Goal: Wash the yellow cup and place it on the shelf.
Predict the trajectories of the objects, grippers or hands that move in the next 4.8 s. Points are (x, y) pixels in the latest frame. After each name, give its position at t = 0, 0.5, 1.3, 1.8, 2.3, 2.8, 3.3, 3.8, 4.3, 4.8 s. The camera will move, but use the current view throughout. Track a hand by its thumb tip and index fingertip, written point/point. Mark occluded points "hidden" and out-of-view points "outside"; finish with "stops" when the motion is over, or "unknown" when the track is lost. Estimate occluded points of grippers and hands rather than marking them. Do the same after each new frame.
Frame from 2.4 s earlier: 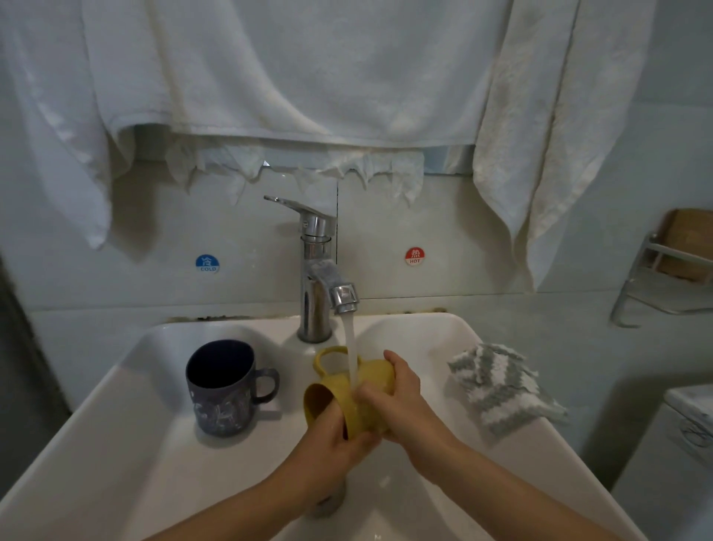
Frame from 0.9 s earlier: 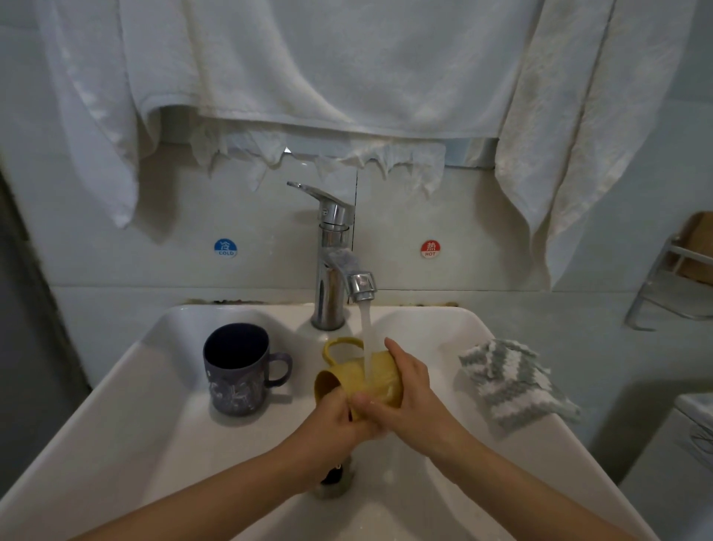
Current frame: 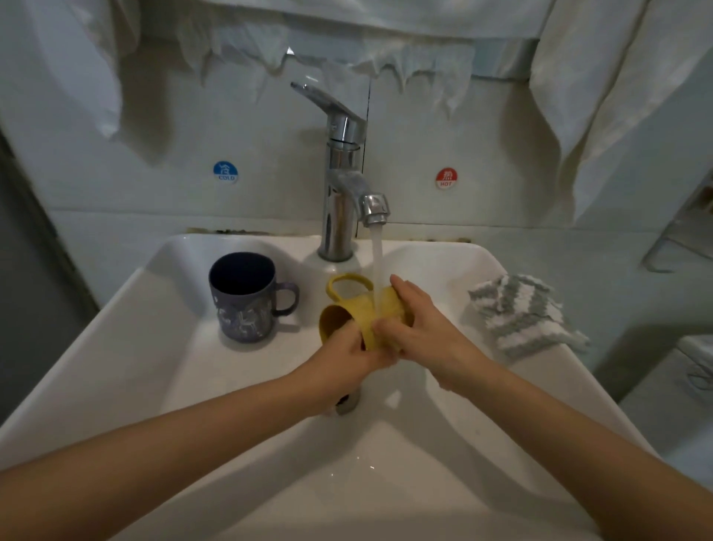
left hand: (404, 345)/(414, 307) (400, 342)/(405, 296) (396, 348)/(403, 307) (385, 301)/(382, 287) (382, 304)/(387, 292) (383, 306)/(386, 293) (382, 305)/(382, 287) (373, 296)/(376, 283) (374, 297)/(375, 279) (380, 306)/(384, 287)
right hand: (372, 318)/(391, 271) (378, 312)/(390, 266) (364, 317)/(373, 270) (374, 301)/(395, 257) (385, 302)/(396, 259) (387, 305)/(394, 256) (391, 287)/(395, 249) (395, 296)/(392, 259) (392, 301)/(393, 264) (390, 295)/(387, 261)

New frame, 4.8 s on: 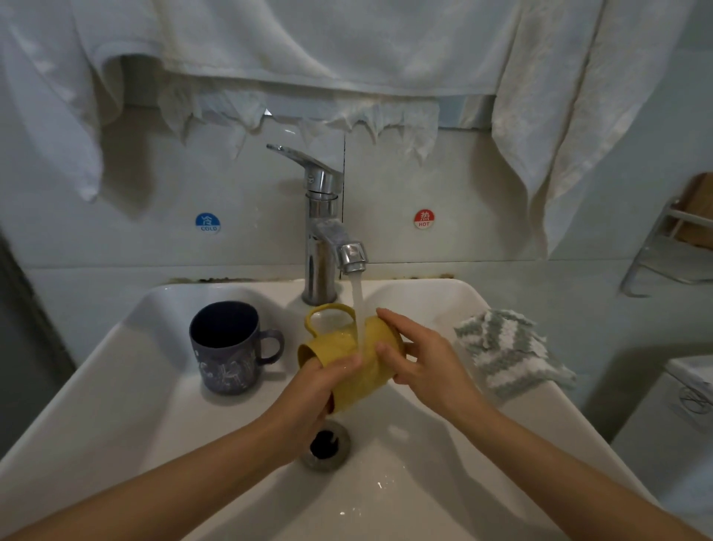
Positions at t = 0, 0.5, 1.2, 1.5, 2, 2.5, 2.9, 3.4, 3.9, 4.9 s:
yellow cup with handle: (352, 361) (342, 367) (342, 370) (344, 371) (357, 367) (327, 362) (332, 365) (349, 384) (353, 385) (344, 392)
left hand: (364, 354)/(367, 333) (367, 343)/(361, 334) (365, 378)/(376, 345) (371, 391)/(381, 347) (384, 384)/(370, 340) (346, 400)/(349, 343) (344, 406)/(352, 345) (357, 410)/(364, 369) (353, 396)/(352, 355) (358, 424)/(361, 379)
right hand: (375, 340)/(370, 306) (360, 332)/(361, 314) (367, 330)/(368, 312) (369, 331)/(368, 313) (386, 314)/(373, 335) (357, 374)/(342, 320) (365, 383)/(365, 310) (339, 421)/(350, 331) (368, 424)/(352, 334) (358, 424)/(359, 338)

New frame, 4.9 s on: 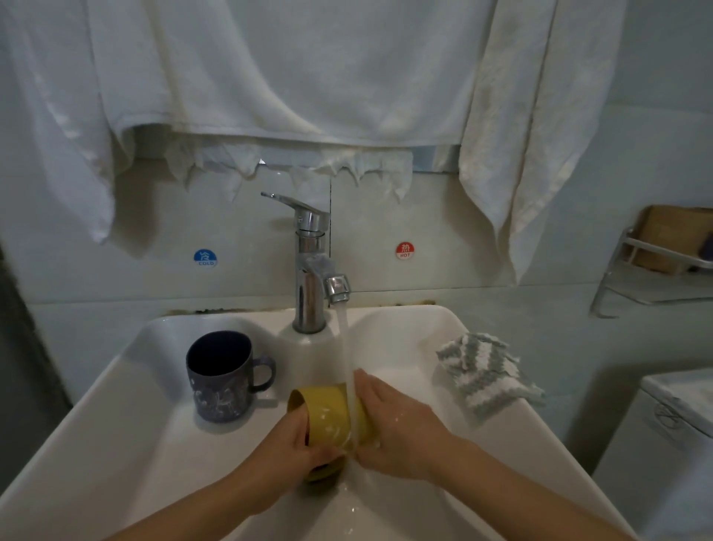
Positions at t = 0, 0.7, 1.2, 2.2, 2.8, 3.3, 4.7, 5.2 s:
yellow cup with handle: (332, 416) (334, 421) (335, 417) (352, 440) (351, 446) (353, 438) (350, 445) (347, 443)
left hand: (346, 446)/(348, 403) (336, 445)/(345, 404) (340, 446)/(346, 409) (368, 467)/(371, 410) (368, 474)/(373, 413) (363, 474)/(368, 417) (370, 476)/(372, 417) (361, 466)/(364, 419)
right hand: (345, 446)/(345, 363) (322, 431)/(299, 388) (355, 422)/(343, 370) (361, 472)/(338, 387) (338, 494)/(320, 411) (369, 451)/(361, 385) (361, 471)/(337, 391) (377, 453)/(361, 386)

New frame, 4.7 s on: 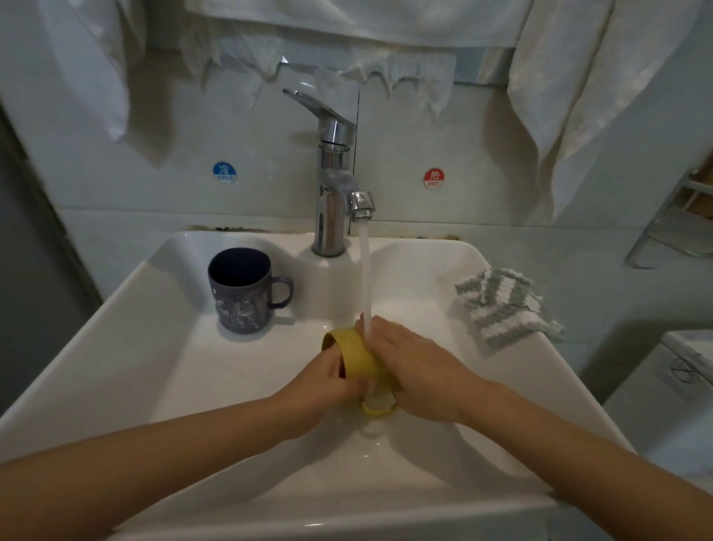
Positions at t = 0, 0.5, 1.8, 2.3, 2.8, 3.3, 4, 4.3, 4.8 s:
left hand: (380, 385)/(385, 335) (372, 377)/(378, 337) (362, 353)/(367, 331) (364, 359)/(373, 339) (362, 355)/(371, 338) (365, 365)/(382, 345) (359, 360)/(371, 333) (364, 365)/(375, 334) (371, 364)/(379, 324)
right hand: (371, 382)/(354, 310) (388, 368)/(377, 307) (384, 357)/(388, 307) (393, 351)/(392, 310) (379, 359)/(382, 311) (371, 368)/(358, 320) (388, 344)/(380, 313) (326, 339)/(331, 325) (331, 319)/(353, 340)

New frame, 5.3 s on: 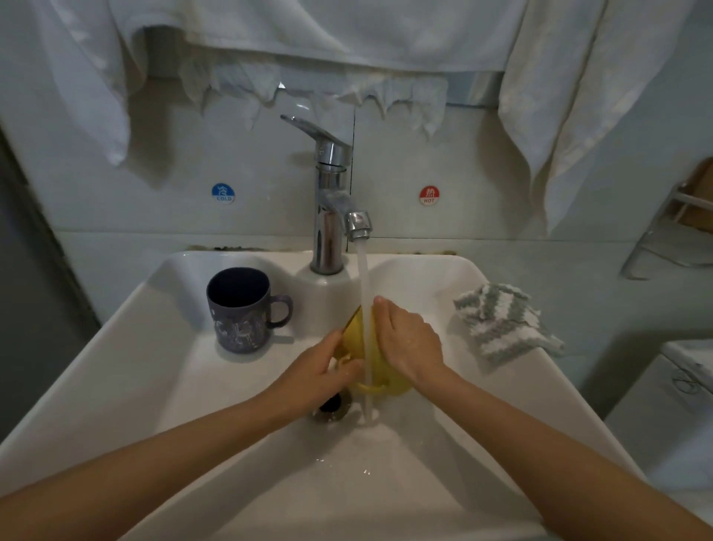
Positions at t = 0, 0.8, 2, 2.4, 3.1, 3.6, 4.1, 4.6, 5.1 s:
yellow cup with handle: (379, 356) (401, 356) (404, 365) (397, 361) (370, 330) (364, 333) (356, 340) (368, 326) (355, 317)
left hand: (374, 355)/(370, 338) (372, 343)/(391, 337) (377, 360)/(399, 345) (384, 339)/(394, 353) (356, 365)/(374, 355) (344, 360)/(370, 349) (343, 384)/(357, 376) (370, 338)/(378, 333) (390, 343)/(397, 330)
right hand: (379, 293)/(371, 317) (382, 298)/(391, 301) (382, 294)/(379, 318) (375, 295)/(363, 320) (361, 364)/(354, 294) (351, 363)/(348, 290) (343, 374)/(341, 300) (365, 371)/(352, 295) (352, 373)/(357, 298)

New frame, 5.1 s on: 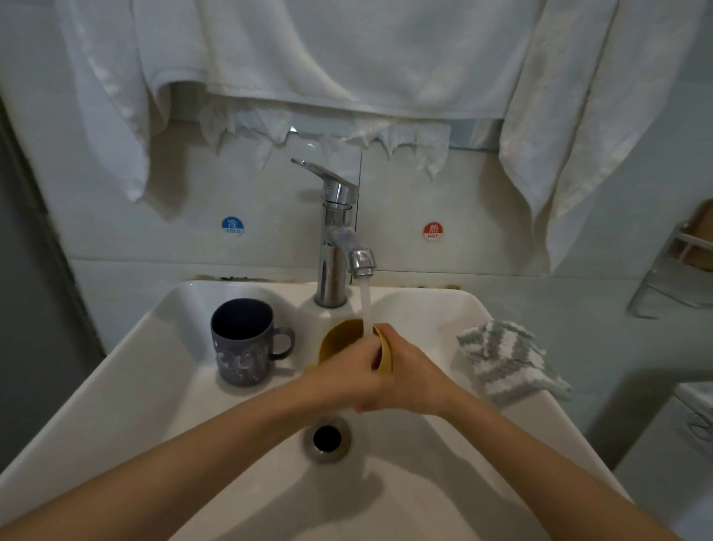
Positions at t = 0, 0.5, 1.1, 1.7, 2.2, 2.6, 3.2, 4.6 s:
yellow cup with handle: (356, 352) (355, 363) (357, 366) (355, 357) (354, 372) (349, 365) (345, 368) (357, 391)
left hand: (391, 381)/(398, 368) (359, 356)/(359, 381) (379, 380)/(374, 390) (392, 389)/(393, 393) (400, 340)/(395, 354) (378, 384)/(374, 390) (364, 417)/(371, 416) (331, 335)/(335, 321)
right hand: (352, 411)/(359, 333) (340, 405)/(349, 330) (362, 412)/(355, 339) (357, 413)/(358, 345) (341, 413)/(346, 340) (350, 408)/(354, 338) (351, 416)/(346, 341) (354, 411)/(354, 353)

